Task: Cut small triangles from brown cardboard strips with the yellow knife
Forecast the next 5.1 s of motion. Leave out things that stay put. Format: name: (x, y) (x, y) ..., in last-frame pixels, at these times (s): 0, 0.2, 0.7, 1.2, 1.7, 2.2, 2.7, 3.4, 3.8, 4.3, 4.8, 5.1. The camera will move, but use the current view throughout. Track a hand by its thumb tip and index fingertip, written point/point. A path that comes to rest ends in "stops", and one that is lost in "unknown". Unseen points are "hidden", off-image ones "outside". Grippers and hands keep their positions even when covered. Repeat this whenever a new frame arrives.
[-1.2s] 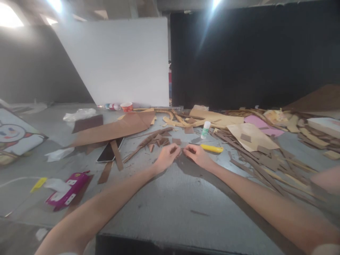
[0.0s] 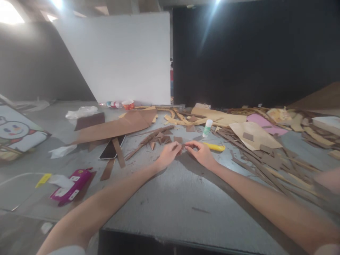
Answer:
short brown cardboard strip: (178, 140) (178, 140) (178, 140) (178, 140) (178, 140) (178, 140) (178, 140) (178, 140) (178, 140) (177, 139) (186, 149) (185, 151)
left hand: (181, 146)/(180, 152) (182, 147)/(181, 154) (183, 147)/(182, 155) (183, 146)/(181, 156) (185, 148)/(181, 157) (184, 148)/(181, 157) (184, 149)/(181, 156) (184, 148)/(180, 155) (182, 152)/(181, 158) (177, 150)/(177, 154) (177, 142)/(178, 146) (185, 147)/(183, 153)
right hand: (186, 147)/(185, 146) (186, 147)/(184, 146) (186, 148)/(184, 148) (186, 146)/(186, 151) (185, 147)/(187, 155) (184, 149)/(187, 155) (183, 150)/(189, 156) (183, 148)/(189, 156) (185, 147)/(187, 154) (180, 142)/(180, 140) (188, 144)/(190, 150) (188, 145)/(187, 145)

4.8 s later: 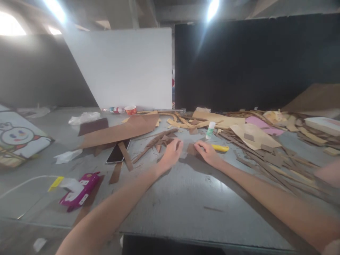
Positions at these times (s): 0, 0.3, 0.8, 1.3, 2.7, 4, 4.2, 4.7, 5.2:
short brown cardboard strip: (192, 149) (192, 151) (188, 149) (190, 147) (191, 148) (192, 149) (191, 149) (197, 156) (197, 155)
left hand: (183, 144)/(184, 147) (191, 148)/(189, 154) (188, 145)/(186, 149) (193, 149)/(190, 153) (193, 149)/(191, 155) (193, 150)/(190, 157) (192, 151)/(189, 158) (193, 165)/(198, 160) (192, 164)/(202, 159)
right hand: (195, 145)/(196, 151) (194, 146)/(193, 146) (191, 151)/(189, 151) (194, 146)/(194, 148) (193, 147)/(194, 147) (191, 150)/(195, 155) (192, 148)/(195, 155) (197, 156)/(201, 159) (219, 152)/(217, 145)

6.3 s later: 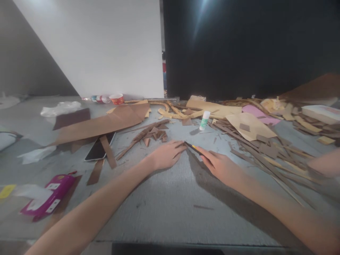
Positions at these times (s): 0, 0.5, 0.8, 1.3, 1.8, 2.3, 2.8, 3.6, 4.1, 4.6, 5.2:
yellow utility knife: (199, 151) (202, 154) (206, 155) (209, 144) (202, 143) (217, 146) stops
short brown cardboard strip: (184, 145) (184, 146) (185, 146) (181, 147) (180, 146) (182, 148) (182, 154) (184, 148) (188, 147) stops
left hand: (181, 153)/(188, 149) (182, 153)/(188, 149) (182, 153)/(188, 149) (179, 147)/(182, 145) (182, 149)/(181, 148) (183, 152)/(184, 154) (185, 156)/(186, 161) (181, 151)/(183, 148) (183, 160)/(188, 155) stops
right hand: (203, 158)/(195, 147) (206, 158)/(196, 147) (210, 158)/(199, 149) (211, 147)/(203, 137) (202, 148)/(197, 141) (185, 149)/(187, 153) (195, 140)/(191, 140) (188, 147)/(191, 152) (189, 149)/(186, 146) (189, 148)/(189, 147) (192, 148)/(188, 148)

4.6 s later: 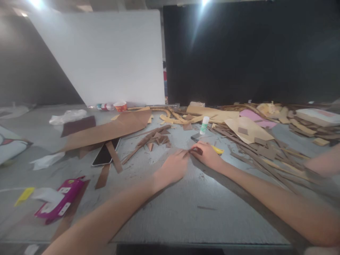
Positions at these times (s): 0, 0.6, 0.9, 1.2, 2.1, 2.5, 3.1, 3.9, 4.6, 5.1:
right hand: (191, 151)/(191, 151) (193, 151)/(190, 152) (196, 153)/(190, 154) (196, 153)/(189, 155) (199, 157)/(197, 162) (194, 156)/(191, 155) (194, 158)/(193, 157) (194, 152)/(195, 155) (196, 151)/(198, 156) (197, 156)/(203, 164)

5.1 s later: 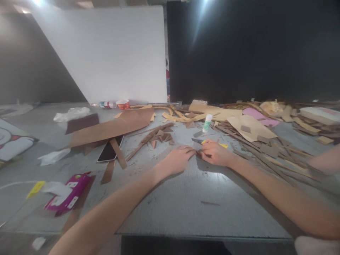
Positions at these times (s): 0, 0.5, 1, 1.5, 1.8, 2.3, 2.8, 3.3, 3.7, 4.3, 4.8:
left hand: (187, 158)/(197, 154) (186, 160)/(196, 156) (190, 154)/(193, 153) (190, 152)/(191, 153) (193, 155)/(193, 155) (192, 155)/(192, 155) (188, 160)/(193, 158) (186, 162)/(193, 159) (186, 162)/(193, 160) (186, 164)/(193, 160) (186, 161)/(194, 159)
right hand: (200, 153)/(205, 161) (196, 152)/(200, 156) (193, 154)/(197, 154) (195, 153)/(197, 155) (195, 155)/(197, 159) (198, 155)/(199, 158) (199, 154)/(198, 156) (198, 154)/(199, 158) (195, 152)/(198, 155) (195, 151)/(199, 155) (199, 150)/(203, 157)

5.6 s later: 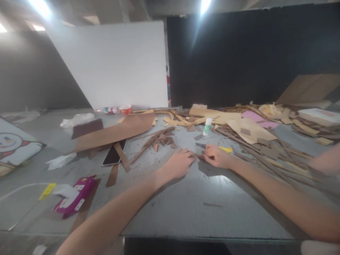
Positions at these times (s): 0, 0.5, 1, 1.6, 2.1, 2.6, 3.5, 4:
right hand: (202, 156)/(213, 163) (200, 153)/(206, 163) (198, 149)/(201, 155) (198, 154)/(200, 155) (200, 157)/(204, 162) (204, 158)/(203, 163) (201, 157)/(200, 159) (198, 155)/(202, 159)

